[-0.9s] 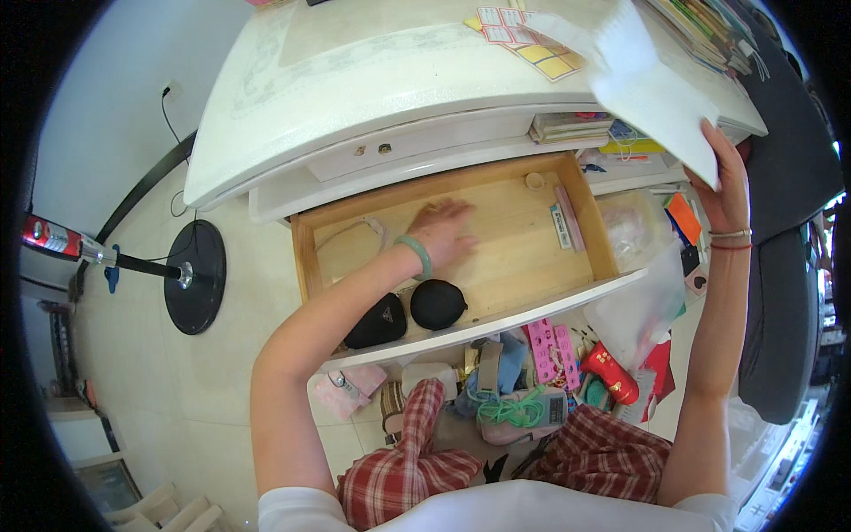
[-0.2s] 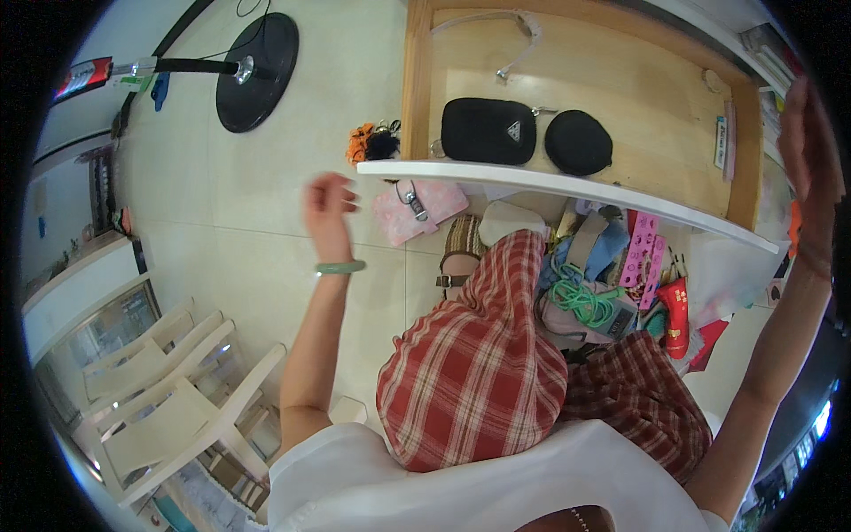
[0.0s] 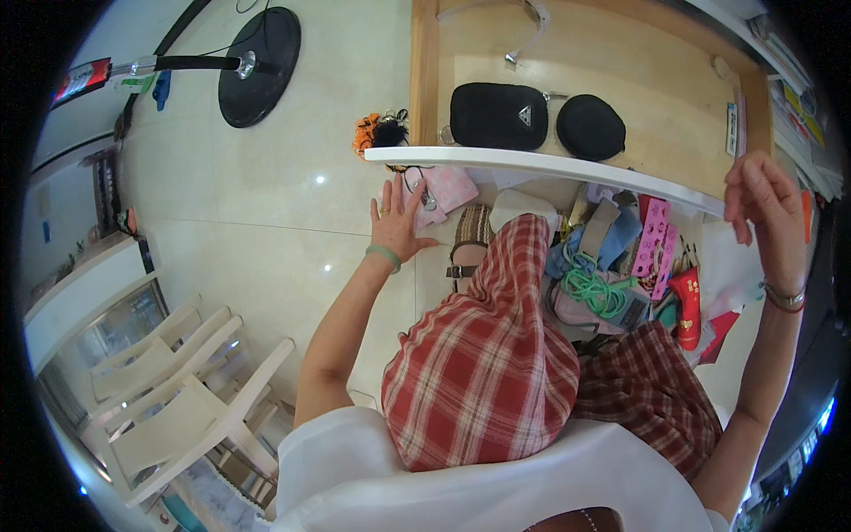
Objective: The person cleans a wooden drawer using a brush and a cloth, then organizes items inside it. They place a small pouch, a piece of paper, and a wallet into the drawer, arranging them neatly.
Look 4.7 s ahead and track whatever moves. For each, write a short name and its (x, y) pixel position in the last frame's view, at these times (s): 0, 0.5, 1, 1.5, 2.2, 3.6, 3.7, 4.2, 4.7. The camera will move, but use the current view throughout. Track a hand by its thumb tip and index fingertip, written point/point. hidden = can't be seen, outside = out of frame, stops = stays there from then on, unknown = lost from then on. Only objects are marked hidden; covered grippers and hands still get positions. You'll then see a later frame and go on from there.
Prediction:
pink patterned wallet with metal clasp: (436, 194) (408, 245) (674, 200) (645, 60) stops
cream zippered fabric pouch: (521, 209) (521, 209) (521, 209) (521, 209) (521, 209) (639, 248) (647, 244) (713, 181) (773, 227)
left hand: (426, 230)/(417, 179) (386, 278)/(397, 223) (563, 261)/(660, 134) (597, 84)/(623, 27) (559, 115)/(573, 99) (704, 211)/(711, 245) (715, 214)/(717, 241) (797, 209)/(778, 190) (831, 228)/(829, 214)
right hand: (749, 160)/(731, 181) (645, 257)/(636, 252) (785, 227)/(708, 157) (698, 78)/(684, 71) (702, 51)/(704, 56) (728, 289)/(726, 258) (733, 288)/(729, 272) (784, 297)/(798, 297) (814, 316)/(826, 299)

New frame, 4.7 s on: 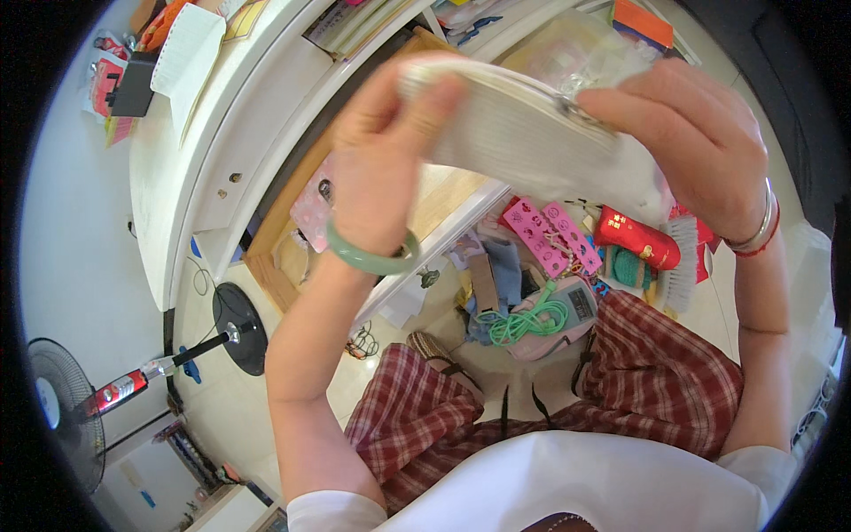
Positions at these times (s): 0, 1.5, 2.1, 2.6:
cream zippered fabric pouch: (532, 136) (550, 106) (555, 101) (573, 95)
left hand: (464, 85)/(469, 69) (564, 111)/(492, 56) (555, 128)/(498, 44) (564, 143)/(519, 45)
right hand: (628, 139)/(597, 106) (590, 81)/(587, 71) (591, 97)/(597, 88) (613, 85)/(617, 79)

